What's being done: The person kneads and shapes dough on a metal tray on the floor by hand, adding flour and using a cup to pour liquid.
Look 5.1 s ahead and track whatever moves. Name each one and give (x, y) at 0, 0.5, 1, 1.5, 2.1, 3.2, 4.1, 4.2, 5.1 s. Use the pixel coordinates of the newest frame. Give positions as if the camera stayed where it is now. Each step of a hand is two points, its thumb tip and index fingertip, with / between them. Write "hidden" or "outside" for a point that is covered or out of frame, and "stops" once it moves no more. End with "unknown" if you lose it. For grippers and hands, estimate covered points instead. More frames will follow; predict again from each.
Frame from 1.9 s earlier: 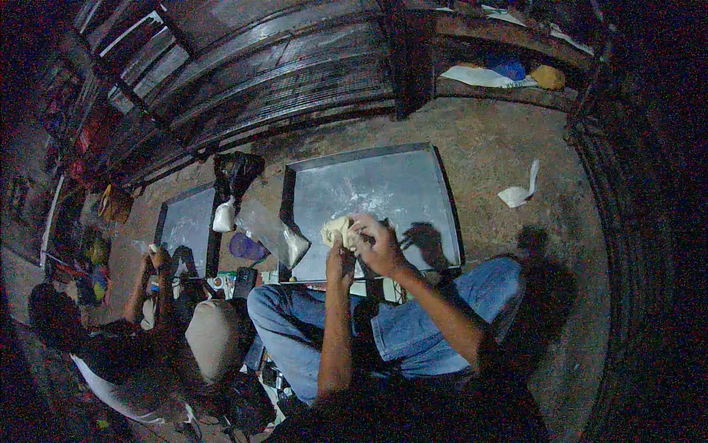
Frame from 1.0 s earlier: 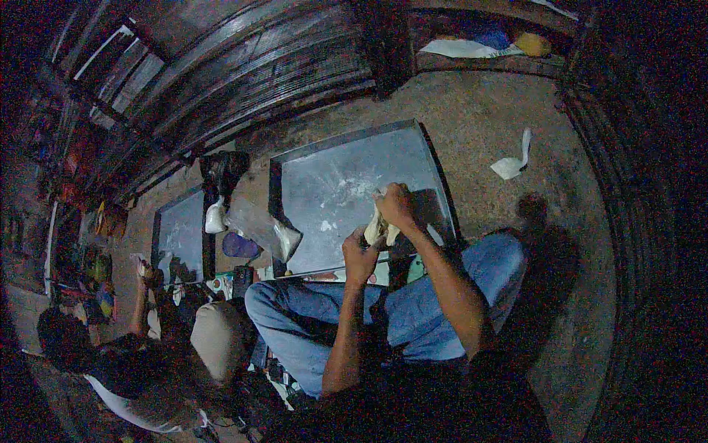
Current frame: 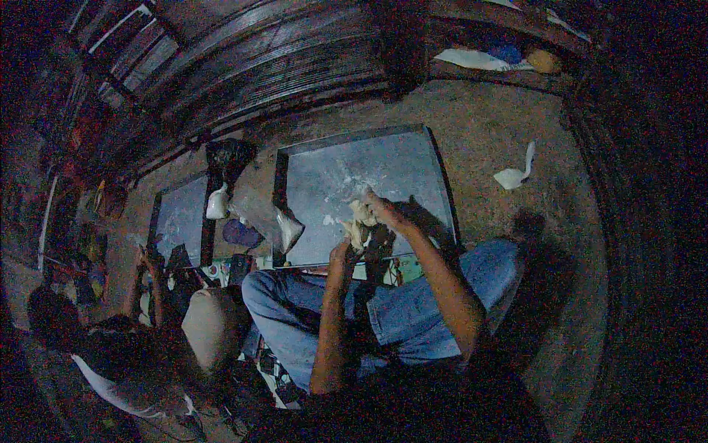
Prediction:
pale lump of dough: (361, 221) (328, 236) (360, 224) (361, 233) (345, 210) (363, 211) (402, 211) (386, 210) hidden
left hand: (361, 246)/(357, 240) (324, 242)/(334, 239) (364, 237)/(353, 228) (353, 239)/(359, 240) (344, 208)/(340, 202) (336, 213)/(356, 208) (337, 227)/(341, 229) (331, 229)/(333, 230) (333, 234)/(328, 229)
right hand: (362, 197)/(354, 198) (338, 235)/(335, 217) (367, 204)/(362, 205) (370, 205)/(370, 209) (370, 192)/(351, 208) (377, 197)/(365, 197) (388, 204)/(401, 198) (375, 219)/(385, 204) (362, 204)/(366, 180)

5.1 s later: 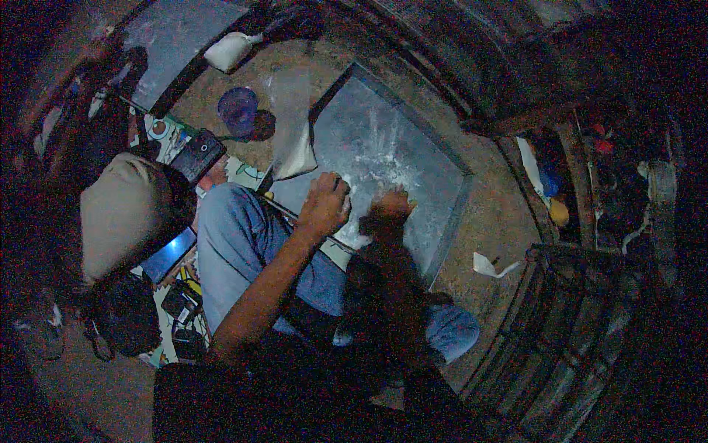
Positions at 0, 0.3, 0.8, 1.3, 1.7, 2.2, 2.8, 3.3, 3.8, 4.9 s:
pale lump of dough: hidden hidden hidden (378, 245) (366, 222) (348, 190) hidden hidden (359, 206) (349, 168)
left hand: (347, 200)/(345, 189) (349, 206)/(348, 191) (350, 202)/(349, 189) (341, 189)/(338, 177) (342, 190)/(338, 174) (335, 189)/(332, 175) (335, 182)/(324, 164) (333, 180)/(322, 164) (325, 175)/(318, 163) (321, 171)/(314, 159)
right hand: (379, 186)/(403, 173) (383, 157)/(408, 146) (380, 198)/(398, 185) (378, 246)/(389, 225) (359, 222)/(367, 197) (344, 136)/(354, 116) (374, 222)/(380, 206) (363, 236)/(365, 208) (372, 199)/(374, 184) (349, 165)/(353, 150)

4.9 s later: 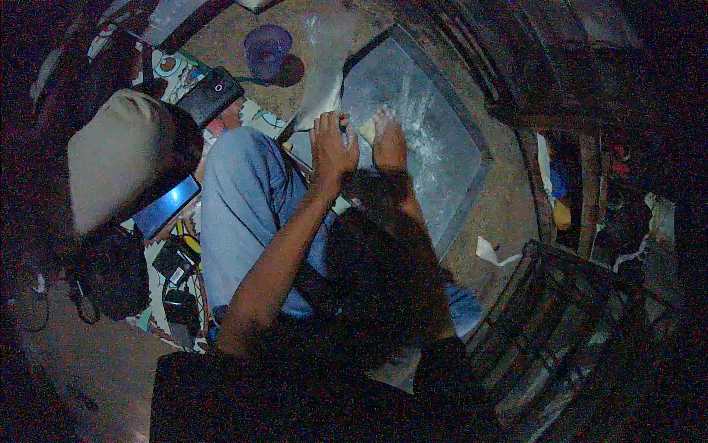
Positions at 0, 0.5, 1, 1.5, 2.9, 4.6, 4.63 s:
pale lump of dough: (373, 132) (394, 142) (412, 152) (376, 167) hidden (355, 181) (364, 186)
left hand: (350, 130)/(343, 116) (341, 126)/(331, 112) (361, 138)/(357, 124) (355, 130)/(348, 119) (348, 126)/(345, 117) (337, 119)/(331, 112) (343, 120)/(337, 113)
right hand: (374, 129)/(379, 114) (364, 140)/(383, 127) (416, 135)/(428, 125) (375, 153)/(389, 142) (426, 207)/(434, 199) (361, 187)/(364, 186) (360, 185)/(362, 185)

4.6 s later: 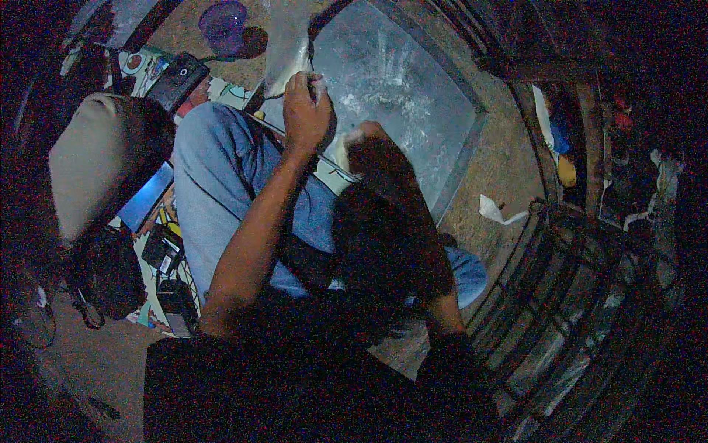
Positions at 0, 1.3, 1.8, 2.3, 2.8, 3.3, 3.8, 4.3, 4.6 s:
pale lump of dough: (350, 151) (333, 151) (364, 157) (393, 164) (412, 144) (402, 149) (400, 148) (398, 147) (403, 142)
left hand: (312, 83)/(306, 78) (303, 79)/(298, 74) (307, 79)/(302, 75) (308, 79)/(304, 74) (325, 93)/(318, 86) (317, 90)/(311, 85) (326, 91)/(319, 81) (336, 118)/(333, 93) (335, 121)/(334, 93)
right hand: (345, 151)/(348, 150) (315, 133)/(313, 139) (403, 162)/(410, 155) (374, 150)/(409, 141) (428, 100)/(452, 94) (414, 104)/(430, 96) (387, 139)/(415, 124) (403, 107)/(433, 99) (411, 94)/(439, 85)

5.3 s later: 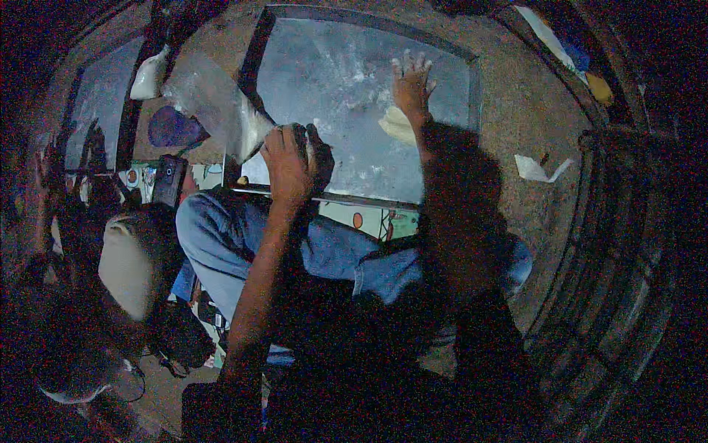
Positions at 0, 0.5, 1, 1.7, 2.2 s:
pale lump of dough: (398, 124) (386, 107) hidden hidden hidden
left hand: (308, 147)/(293, 129) (307, 140)/(293, 122) (315, 138)/(300, 118) (345, 154)/(329, 116) (346, 154)/(335, 116)
right hand: (388, 71)/(395, 53) (373, 113)/(394, 89) (361, 120)/(384, 95) unknown

